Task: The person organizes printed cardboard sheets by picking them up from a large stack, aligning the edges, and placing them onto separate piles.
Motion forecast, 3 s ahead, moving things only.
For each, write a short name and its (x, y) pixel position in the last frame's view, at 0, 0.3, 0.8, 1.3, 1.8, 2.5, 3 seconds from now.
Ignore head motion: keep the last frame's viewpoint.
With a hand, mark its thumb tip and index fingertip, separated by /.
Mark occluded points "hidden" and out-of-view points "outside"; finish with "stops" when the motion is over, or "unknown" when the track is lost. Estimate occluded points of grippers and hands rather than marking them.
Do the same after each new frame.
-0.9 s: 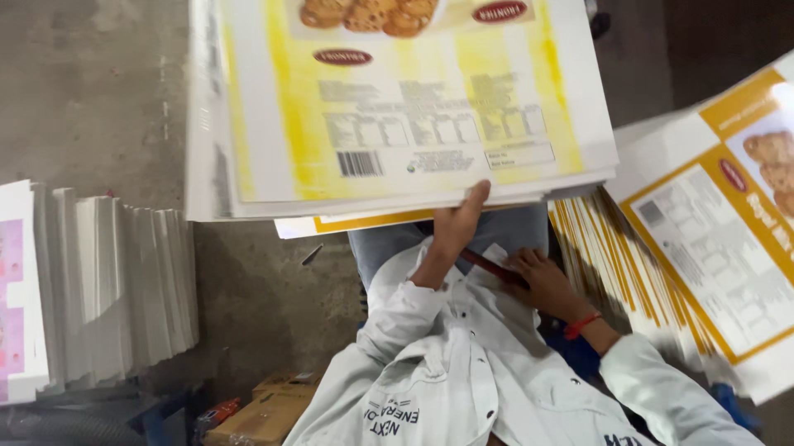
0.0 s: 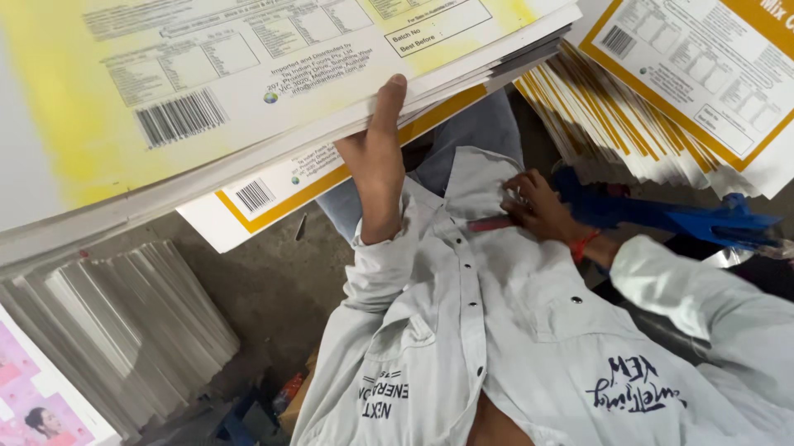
stack of yellow and white printed cardboard sheets: (236, 43) (239, 58) (234, 19) outside (230, 6) (209, 43) (231, 6)
long red blade knife: (499, 222) (548, 188) (651, 118) (545, 93) (513, 135) outside outside
left hand: (398, 86)/(379, 69) (393, 87)/(382, 76) (400, 92)/(388, 77) (398, 93)/(389, 76) (400, 91)/(391, 75) (395, 91)/(385, 74) (409, 100)/(401, 82)
right hand: (505, 205)/(509, 188) (528, 180)/(531, 191) (663, 86)/(619, 139) (511, 131)/(512, 130) (541, 167)/(546, 154) (694, 67)/(699, 71) outside

